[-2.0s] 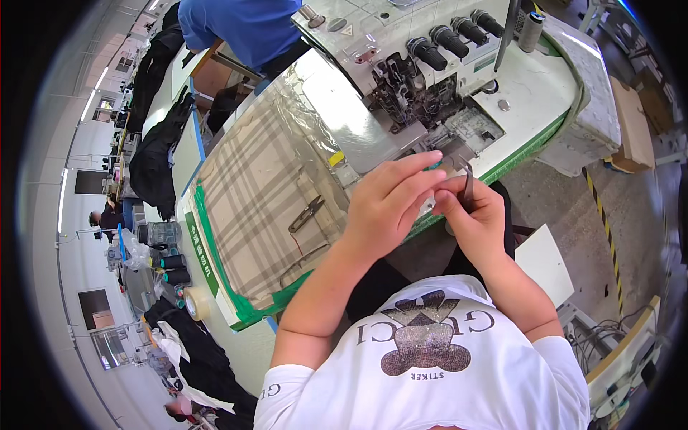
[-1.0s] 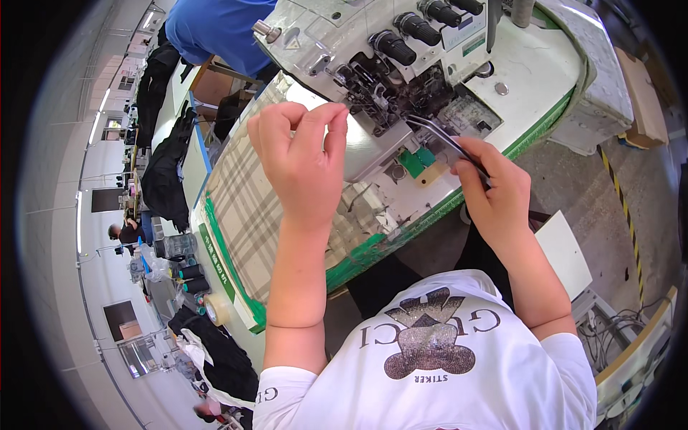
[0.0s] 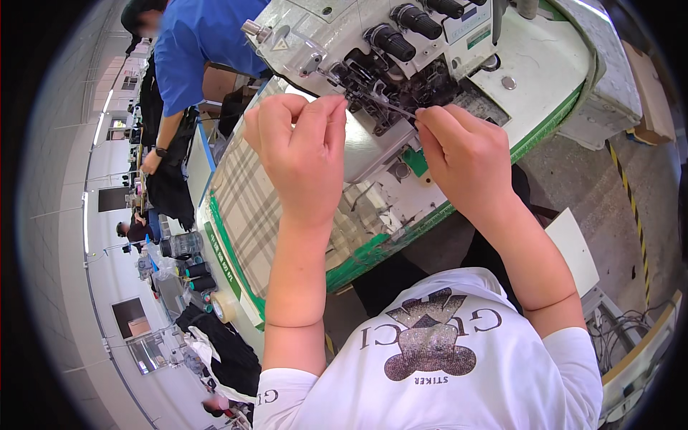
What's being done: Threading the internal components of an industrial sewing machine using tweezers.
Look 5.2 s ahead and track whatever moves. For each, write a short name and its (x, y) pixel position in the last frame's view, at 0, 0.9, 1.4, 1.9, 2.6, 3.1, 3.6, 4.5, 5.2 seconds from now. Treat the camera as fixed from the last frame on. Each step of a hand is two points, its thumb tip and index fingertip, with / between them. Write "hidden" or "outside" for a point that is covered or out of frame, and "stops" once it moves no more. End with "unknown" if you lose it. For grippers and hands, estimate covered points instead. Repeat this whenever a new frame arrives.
curved metal tweezers: (400, 111) (392, 102) (392, 101) (389, 99) (391, 100) (390, 96) stops
left hand: (340, 107)/(337, 102) (348, 103)/(350, 94) (345, 100)/(348, 92) unknown
right hand: (425, 130)/(433, 133) (412, 120)/(421, 122) (416, 122)/(421, 120) (423, 126)/(422, 120) (426, 128)/(426, 119) (423, 119)/(425, 113) (418, 122)/(415, 118) (422, 121)/(414, 113) (426, 131)/(422, 119)

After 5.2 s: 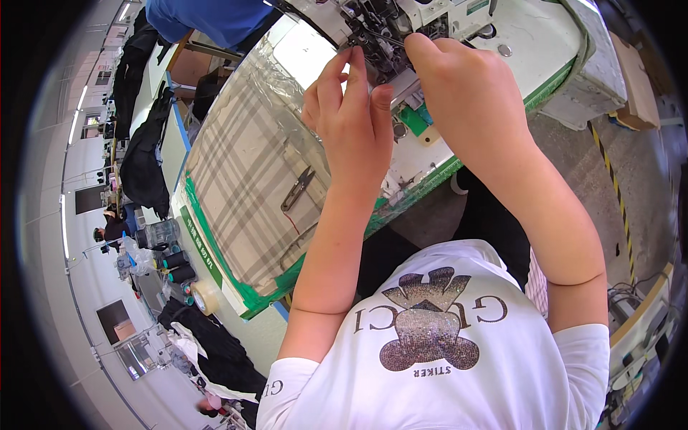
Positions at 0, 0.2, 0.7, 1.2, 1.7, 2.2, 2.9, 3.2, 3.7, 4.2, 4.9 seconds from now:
curved metal tweezers: (396, 43) (395, 43) (398, 43) (400, 44) (398, 43) (434, 142) (440, 87) (416, 66) (405, 58) (393, 50) (392, 48)
left hand: (387, 86)/(361, 53) (388, 83)/(364, 51) (388, 85)/(366, 53) (378, 82)/(358, 51) (377, 82)/(359, 49) (355, 103)/(375, 90) (377, 122)/(379, 108) (397, 127)/(395, 107) (398, 128)/(398, 107) (387, 128)/(385, 105) (387, 129)/(388, 104)

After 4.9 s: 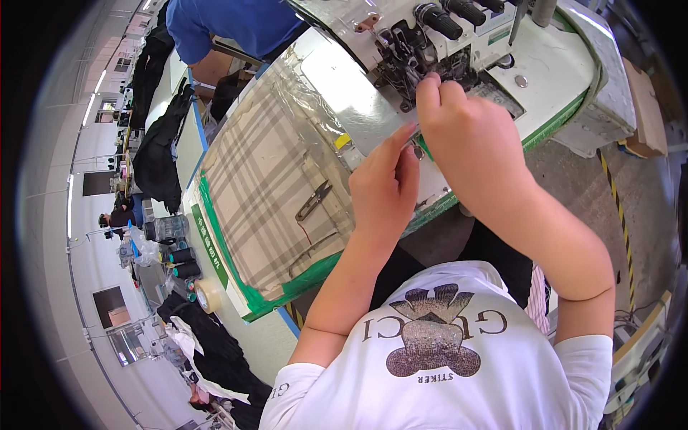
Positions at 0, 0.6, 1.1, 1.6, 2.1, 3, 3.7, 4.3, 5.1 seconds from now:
curved metal tweezers: (418, 76) (421, 92) (416, 91) (407, 95) (422, 128) (457, 166) (454, 162) (468, 185) (482, 183)
left hand: (407, 152)/(410, 129) (404, 157)/(410, 130) (404, 156)/(403, 127) (397, 157)/(396, 126) (407, 179)/(411, 168) (373, 102)/(390, 92) (392, 162)/(405, 153) (396, 152)/(403, 143) (407, 166)/(418, 157)
right hand: (441, 126)/(439, 97) (439, 140)/(435, 104) (428, 144)/(432, 106) (418, 148)/(420, 113) (433, 165)/(439, 139) (472, 186)/(473, 169) (473, 181)/(469, 165) (487, 196)/(485, 185) (491, 188)/(492, 178)

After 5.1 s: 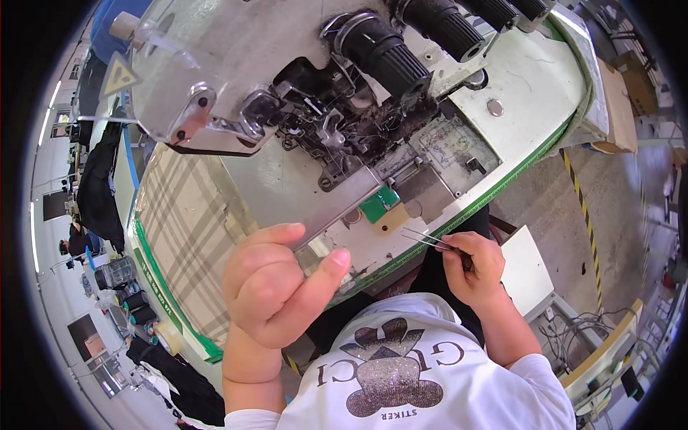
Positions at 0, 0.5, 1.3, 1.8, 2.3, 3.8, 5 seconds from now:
curved metal tweezers: (434, 242) (426, 246) (416, 247) (414, 248) (416, 244) (419, 243) (423, 242)
left hand: (335, 256)/(345, 263) (321, 236)/(330, 234) (320, 230)/(323, 224) (322, 224)/(325, 220) (299, 212)/(296, 204) (284, 203)/(274, 197) (282, 209)/(270, 202)
right hand: (446, 244)/(448, 238) (438, 245)/(440, 240) (428, 248)/(429, 241) stops

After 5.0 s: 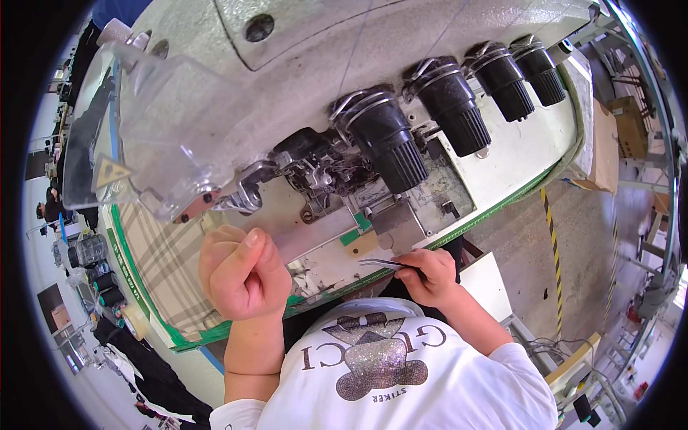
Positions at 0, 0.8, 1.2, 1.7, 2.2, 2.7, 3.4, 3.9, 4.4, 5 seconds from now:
curved metal tweezers: (391, 264) (393, 266) (393, 266) (392, 266) (392, 266) (394, 253) (392, 244) (393, 259) (393, 258) (382, 268)
left hand: (265, 233)/(255, 230) (264, 238)/(256, 234) (266, 236)/(254, 235) (265, 237)/(254, 235) (264, 237)/(253, 235) (268, 211)/(264, 214) (287, 206)/(284, 212) (274, 232)/(266, 232) (278, 230)/(271, 230) (264, 201)/(266, 208)

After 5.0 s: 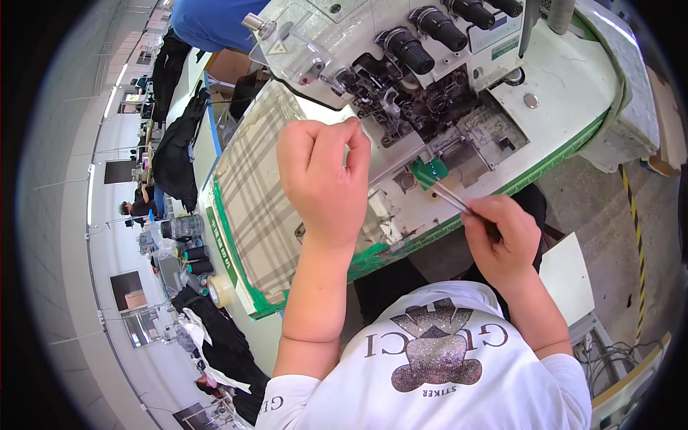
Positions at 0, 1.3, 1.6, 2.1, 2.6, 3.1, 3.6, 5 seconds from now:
curved metal tweezers: (451, 198) (401, 129) (400, 129) (413, 164) (405, 159) (405, 157) (405, 157) (407, 140)
left hand: (352, 133)/(352, 128) (364, 133)/(362, 129) (363, 133)/(360, 128) (365, 139)/(358, 142) (368, 141)/(361, 147) (371, 140)/(365, 142) (373, 140)/(367, 141) (381, 135)/(370, 128)
right hand: (464, 214)/(467, 201) (428, 152)/(424, 135) (432, 155)/(425, 133) (419, 188)/(420, 187) (414, 181)/(413, 184) (414, 177)/(415, 180) (413, 177)/(414, 180) (423, 152)/(412, 160)

